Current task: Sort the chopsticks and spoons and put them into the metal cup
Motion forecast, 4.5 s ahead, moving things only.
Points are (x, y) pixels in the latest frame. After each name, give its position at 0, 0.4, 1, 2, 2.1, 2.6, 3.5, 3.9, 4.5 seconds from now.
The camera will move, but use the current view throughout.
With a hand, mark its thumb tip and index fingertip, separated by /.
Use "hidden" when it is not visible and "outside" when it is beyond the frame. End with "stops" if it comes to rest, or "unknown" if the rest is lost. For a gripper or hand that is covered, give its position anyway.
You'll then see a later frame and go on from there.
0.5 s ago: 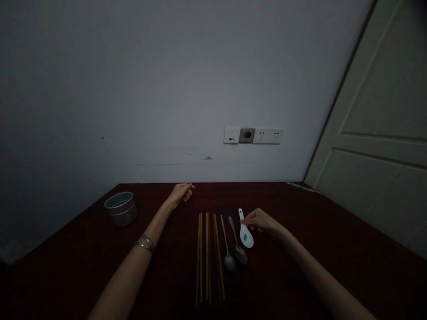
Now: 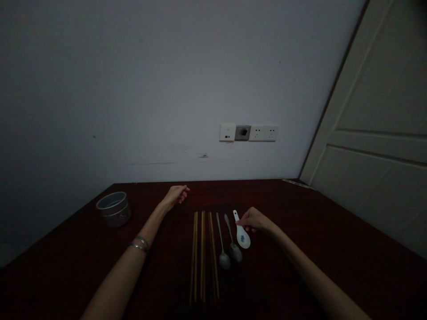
metal cup: (114, 210) (114, 210) (114, 210) (114, 210) (114, 210) (114, 210) (114, 212) (116, 211) (195, 189)
left hand: (188, 186)/(189, 191) (188, 187)/(189, 192) (187, 189)/(187, 194) (187, 189)/(188, 194) (187, 187)/(189, 190) (155, 164)/(156, 161) (118, 210)/(105, 189) (119, 206)/(107, 189) (198, 187)/(189, 169)
right hand: (235, 223)/(241, 228) (234, 224)/(242, 229) (234, 223)/(242, 229) (246, 205)/(251, 215) (249, 204)/(253, 214) stops

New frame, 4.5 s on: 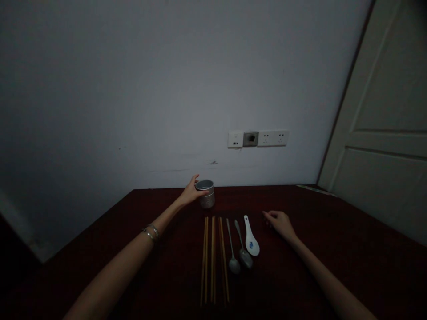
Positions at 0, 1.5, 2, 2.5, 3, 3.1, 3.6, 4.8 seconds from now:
metal cup: (206, 194) (223, 198) stops
pair of wooden chopsticks: (205, 260) (205, 260) (205, 260) (205, 260) (205, 260) (205, 260) (206, 259) (210, 216)
left hand: (208, 192)/(199, 175) (225, 198)/(216, 179) (216, 196)/(209, 182) (204, 220)/(201, 224) (208, 228)/(203, 231) (209, 228)/(203, 230) (212, 227)/(206, 225) (210, 186)/(207, 191)

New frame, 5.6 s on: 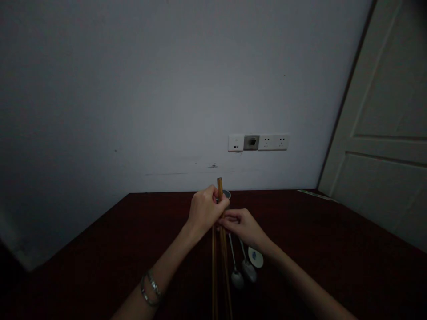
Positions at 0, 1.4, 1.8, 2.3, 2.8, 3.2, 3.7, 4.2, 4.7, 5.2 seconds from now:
pair of wooden chopsticks: (222, 222) (227, 219) (229, 220) (228, 222) (229, 225) (230, 226) (229, 200) (224, 168) (220, 180) (218, 183)
left hand: (222, 197)/(219, 202) (235, 202)/(236, 199) (236, 203)/(238, 200) (236, 205)/(238, 204) (238, 206)/(240, 203) (239, 208)/(241, 206) (213, 190)/(215, 190) (189, 196)/(189, 201) (187, 202)/(187, 206) (187, 203)/(187, 206)
right hand: (217, 222)/(217, 225) (233, 191)/(228, 187) (232, 194)/(227, 190) (233, 196)/(227, 191) (231, 196)/(227, 192) (231, 196)/(230, 203) (229, 169)/(229, 171) (222, 142)/(224, 143) (217, 160)/(218, 161) (215, 166)/(217, 167)

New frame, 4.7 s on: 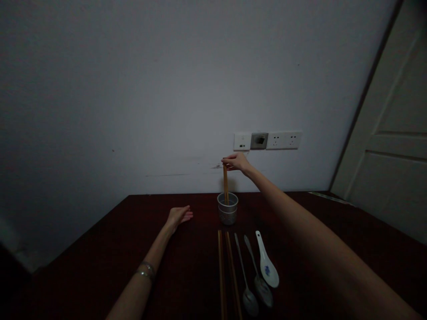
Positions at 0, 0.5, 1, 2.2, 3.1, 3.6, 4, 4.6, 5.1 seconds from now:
left hand: (190, 206)/(190, 210) (190, 206)/(190, 210) (191, 206)/(191, 209) (192, 207)/(191, 210) (197, 211)/(195, 212) (212, 228)/(210, 231) (223, 243)/(217, 250) (225, 246)/(219, 245) (227, 244)/(219, 239)
right hand: (222, 161)/(223, 162) (220, 168)/(222, 169) (220, 168)/(222, 170) (218, 173)/(221, 173) (273, 226)/(271, 219) stops

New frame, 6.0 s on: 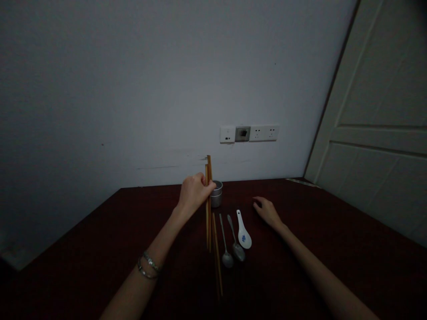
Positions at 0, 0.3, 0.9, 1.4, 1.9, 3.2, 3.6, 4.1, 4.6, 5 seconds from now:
pair of wooden chopsticks: (208, 209) (212, 207) (218, 208) (218, 211) (213, 209) (215, 210) (214, 211) (213, 207) (216, 161) (215, 159)
left hand: (210, 182)/(205, 187) (213, 183)/(209, 188) (220, 186)/(215, 190) (222, 184)/(222, 186) (219, 183)/(219, 186) (220, 187)/(223, 189) (220, 186)/(223, 189) (217, 184)/(219, 186) (191, 175)/(192, 181) (184, 191)/(184, 196)
right hand: (254, 201)/(251, 197) (226, 196)/(221, 186) (212, 207)/(209, 211) (215, 213)/(208, 212) (224, 189)/(217, 185) (218, 174)/(212, 172) (214, 174)/(212, 169) (210, 171)/(209, 171) (214, 131)/(216, 132) (212, 133)/(215, 134)

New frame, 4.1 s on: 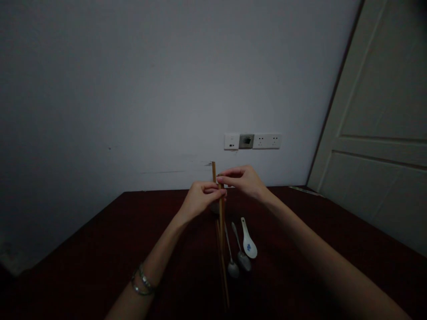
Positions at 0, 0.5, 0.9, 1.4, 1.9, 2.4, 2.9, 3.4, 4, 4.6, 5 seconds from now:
pair of wooden chopsticks: (222, 215) (223, 169) (221, 166) (219, 178) stops
left hand: (226, 192)/(227, 194) (198, 181)/(198, 187) (188, 197)/(189, 202) (186, 201)/(188, 206) (186, 201)/(188, 206) (187, 201)/(188, 206) (187, 201)/(188, 206) (187, 201)/(188, 206) (189, 204)/(189, 206) (189, 206)/(191, 208) (210, 219)/(205, 223)
right hand: (219, 180)/(218, 179) (222, 140)/(224, 141) (218, 141)/(221, 141) (216, 160)/(218, 161) (215, 164)/(217, 164) (214, 165)/(217, 165) (213, 166)/(216, 165) (213, 170)/(214, 167) (243, 191)/(240, 188) (257, 217)/(256, 211) (258, 217)/(256, 211)

